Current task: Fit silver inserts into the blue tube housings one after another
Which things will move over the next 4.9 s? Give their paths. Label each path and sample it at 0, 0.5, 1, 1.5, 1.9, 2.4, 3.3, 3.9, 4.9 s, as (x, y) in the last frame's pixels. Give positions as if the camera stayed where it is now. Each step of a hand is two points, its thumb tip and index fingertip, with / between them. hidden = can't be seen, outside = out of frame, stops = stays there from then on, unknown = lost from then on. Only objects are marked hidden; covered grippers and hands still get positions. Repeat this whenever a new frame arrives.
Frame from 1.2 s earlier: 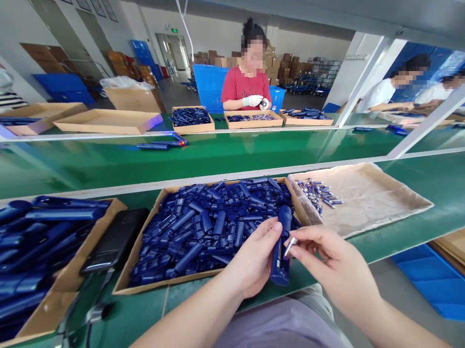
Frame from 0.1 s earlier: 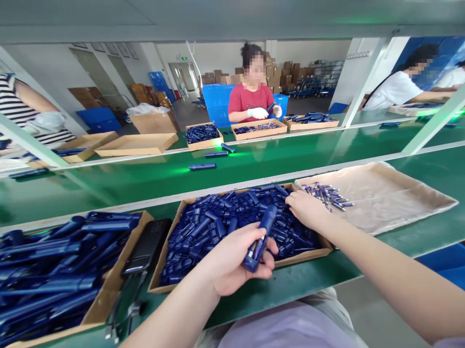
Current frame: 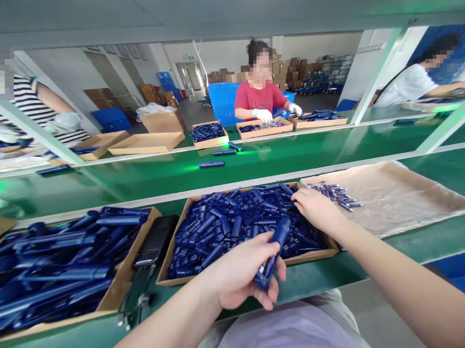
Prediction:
blue tube housing: (272, 253) (275, 238) (280, 232) (285, 227) (288, 234) (283, 252) (329, 159) stops
blue tube housing: hidden hidden hidden hidden hidden hidden hidden (302, 225) (260, 219)
cloth-lined cardboard tray: (381, 197) (381, 197) (381, 197) (381, 197) (381, 197) (381, 197) (353, 202) (358, 192) (358, 192)
blue battery cover: hidden (316, 218) (314, 225) (288, 243) (286, 253) (277, 273) hidden hidden hidden
left hand: (280, 244)/(283, 240) (269, 248)/(268, 236) (283, 236)/(281, 239) (283, 218)/(292, 220) (281, 222)/(295, 229) (280, 246)/(291, 259) (138, 218)/(135, 217) (299, 243)/(297, 224) (256, 212)/(265, 211)
right hand: (297, 202)/(294, 203) (315, 221)/(308, 216) (317, 228)/(309, 222) (297, 235)/(290, 227) (297, 241)/(288, 229) (285, 227)/(281, 212) (327, 184)/(324, 180) (339, 199)/(342, 200) (274, 249)/(267, 229)

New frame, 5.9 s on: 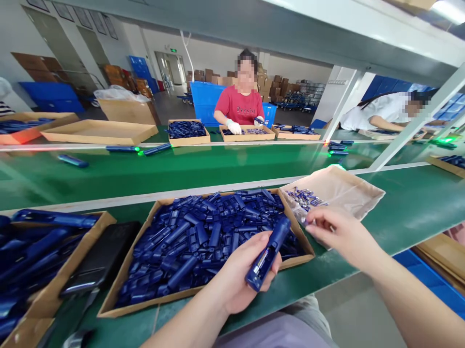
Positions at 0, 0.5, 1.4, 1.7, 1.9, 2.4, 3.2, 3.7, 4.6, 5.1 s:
blue tube housing: (268, 252) (265, 249) (261, 259) (260, 265) (258, 255) (241, 242) (242, 232) (239, 234) (242, 217) (298, 151)
blue tube housing: (55, 218) (55, 218) (55, 218) (55, 218) (55, 218) (55, 218) (55, 218) (55, 218) (55, 218) (91, 200)
silver battery insert: (308, 222) hidden hidden (263, 271) (266, 258) (248, 250) (254, 245) hidden hidden hidden
blue battery cover: hidden hidden hidden hidden hidden hidden (285, 224) (260, 250) (251, 215) hidden
left hand: (268, 235)/(277, 243) (268, 235)/(275, 238) (273, 238)/(274, 249) (275, 241)/(275, 250) (269, 234)/(269, 244) (257, 235)/(260, 233) (254, 229)/(263, 229) (255, 232)/(264, 229) (210, 250)/(215, 235) (55, 231)/(77, 228)
right hand: (307, 224)/(305, 221) (315, 208)/(305, 204) unknown

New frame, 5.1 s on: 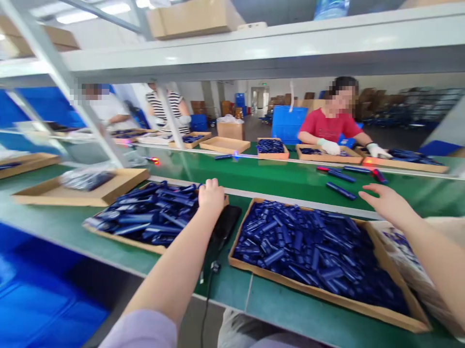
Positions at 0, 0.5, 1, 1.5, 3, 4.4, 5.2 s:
blue tube housing: (231, 183) (250, 175) (357, 265) (343, 243) (359, 268) (355, 264) (361, 271)
silver battery insert: hidden (446, 260) (382, 269) (348, 254) (352, 275) (347, 268) hidden
left hand: (218, 194)/(222, 195) (255, 180)/(252, 180) (354, 242)/(367, 249) (339, 229)/(341, 230) (367, 248)/(366, 252) (362, 248)/(361, 256) (373, 251)/(371, 256)
right hand: (362, 191)/(365, 191) (456, 269)/(446, 265) (401, 271)/(389, 264) (356, 261)/(354, 262) (385, 282)/(367, 272) (432, 258)/(433, 257) (385, 287)/(363, 275)

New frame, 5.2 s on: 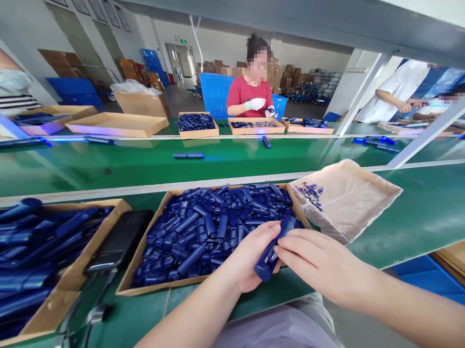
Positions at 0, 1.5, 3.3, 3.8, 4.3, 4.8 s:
blue tube housing: (275, 248) (262, 222) (244, 155) (318, 148) stops
blue tube housing: hidden hidden hidden hidden (62, 193) (278, 228)
cloth-lined cardboard tray: (344, 198) (344, 198) (374, 210) (359, 205) stops
silver battery insert: (272, 255) (267, 231) hidden hidden hidden hidden
silver battery insert: hidden hidden hidden hidden (327, 212) (303, 237)
left hand: (284, 224)/(285, 227) (261, 212)/(268, 212) (244, 163)/(241, 156) (129, 217)/(124, 215) (76, 203)/(66, 201) (282, 216)/(283, 219)
right hand: (291, 261)/(277, 253) (282, 213)/(279, 204) (318, 243)/(313, 240) unknown

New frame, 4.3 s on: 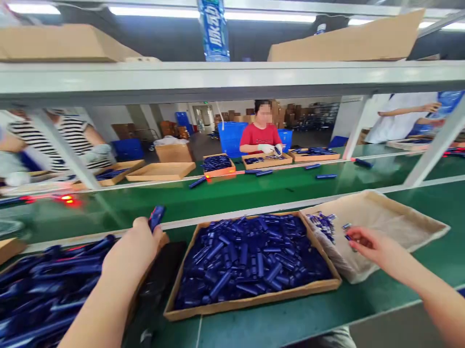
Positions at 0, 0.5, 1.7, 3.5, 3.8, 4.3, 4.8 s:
blue tube housing: (154, 222) (299, 250) (282, 242) (303, 264) (304, 263) (274, 234) (289, 238)
silver battery insert: (349, 237) (323, 259) (291, 253) hidden hidden hidden hidden
silver battery insert: hidden hidden hidden hidden (301, 269) (276, 244) (290, 252)
left hand: (160, 229)/(154, 227) (301, 239)/(303, 242) (279, 233)/(283, 229) (305, 250)/(305, 262) (307, 251)/(304, 259) (273, 230)/(279, 234) (286, 235)/(291, 232)
right hand: (352, 246)/(354, 244) (328, 266)/(324, 257) (309, 266)/(296, 244) unknown

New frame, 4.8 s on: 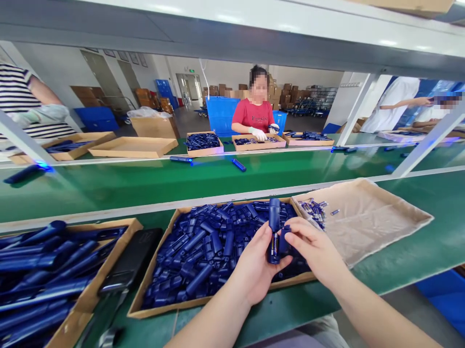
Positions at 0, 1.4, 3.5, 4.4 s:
blue tube housing: (274, 230) (281, 239) (302, 229) hidden
blue battery cover: (285, 240) (279, 259) hidden hidden
left hand: (271, 227)/(276, 223) (279, 232)/(285, 240) (318, 287)/(327, 278) (266, 227)/(271, 222)
right hand: (286, 233)/(283, 236) (286, 248)/(279, 248) (322, 213)/(306, 207) (316, 222)/(312, 216)

